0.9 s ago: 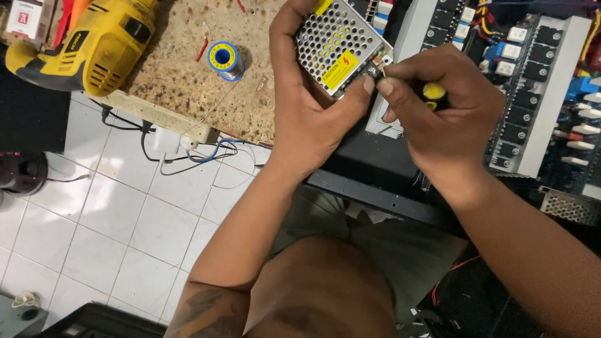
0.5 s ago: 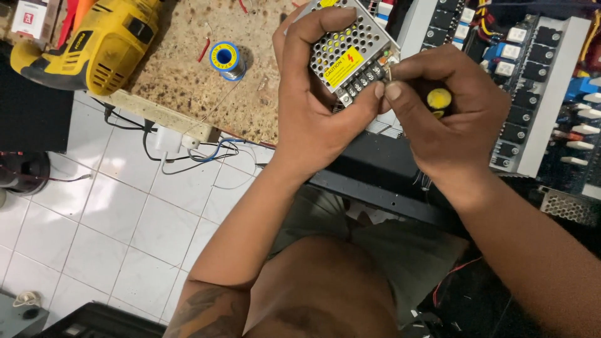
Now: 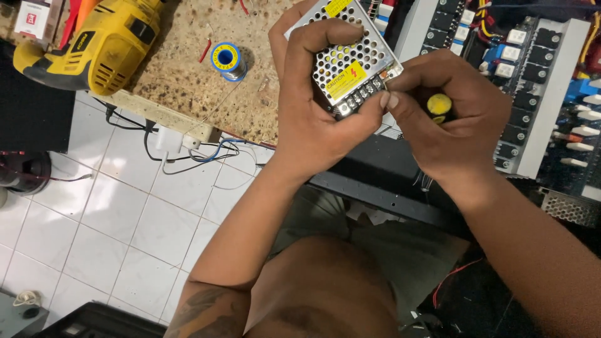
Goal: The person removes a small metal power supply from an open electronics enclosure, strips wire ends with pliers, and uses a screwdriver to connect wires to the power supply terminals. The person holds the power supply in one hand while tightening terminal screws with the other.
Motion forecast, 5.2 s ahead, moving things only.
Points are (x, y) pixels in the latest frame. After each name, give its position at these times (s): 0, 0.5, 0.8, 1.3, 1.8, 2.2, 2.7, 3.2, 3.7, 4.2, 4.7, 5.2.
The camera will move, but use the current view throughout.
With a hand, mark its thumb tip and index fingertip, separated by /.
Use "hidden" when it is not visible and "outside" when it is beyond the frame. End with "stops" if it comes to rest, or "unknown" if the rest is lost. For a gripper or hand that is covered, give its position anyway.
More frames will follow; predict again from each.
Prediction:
small perforated metal power supply: (347, 58) (348, 63) (343, 62) (351, 64) (353, 75) (353, 77) (356, 79) (356, 78) stops
yellow and black screwdriver: (439, 107) (441, 111) (464, 92) (529, 71) (484, 74) (471, 76) (453, 75) (444, 78) (440, 83) (435, 77) (430, 87) (432, 80)
left hand: (377, 94)/(350, 38) (372, 97)/(351, 46) (364, 102)/(348, 51) (356, 104)/(361, 57) (351, 112)/(361, 69) (349, 115)/(363, 74) (348, 118)/(366, 78) (350, 115)/(365, 78) (351, 115)/(361, 77) stops
right hand: (395, 98)/(401, 86) (403, 94)/(413, 84) (442, 95)/(438, 69) (600, 63)/(527, 49) (480, 77)/(531, 43) (461, 74)/(521, 48) (443, 89)/(490, 33) (462, 82)/(465, 36) (461, 92)/(442, 50) (459, 85)/(441, 43) (425, 102)/(436, 58) (428, 94)/(438, 57)

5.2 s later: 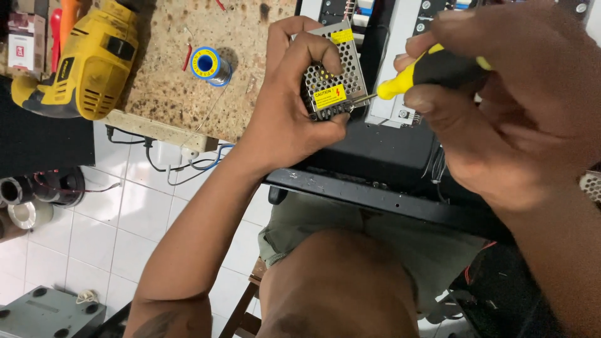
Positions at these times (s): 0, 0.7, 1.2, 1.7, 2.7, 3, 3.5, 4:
small perforated metal power supply: (332, 72) (335, 73) (334, 71) (334, 72) (333, 71) (337, 72) (330, 59) (326, 48)
yellow and black screwdriver: (417, 74) (416, 80) (416, 78) (417, 77) (418, 73) (445, 59) (437, 84) (401, 101)
thin black wire: hidden hidden hidden hidden hidden (361, 104) (353, 96) (346, 98)
left hand: (337, 117)/(334, 72) (337, 116)/(338, 68) (337, 116)/(338, 66) (337, 117)/(337, 65) (336, 116)/(336, 62) (339, 116)/(340, 63) (336, 105)/(328, 21) (343, 91)/outside
right hand: (413, 93)/(423, 45) (407, 93)/(441, 46) (414, 103)/(442, 27) (426, 95)/(461, 31) (436, 107)/(468, 41) (475, 77)/outside (398, 84)/(389, 77) (355, 104)/(361, 93)

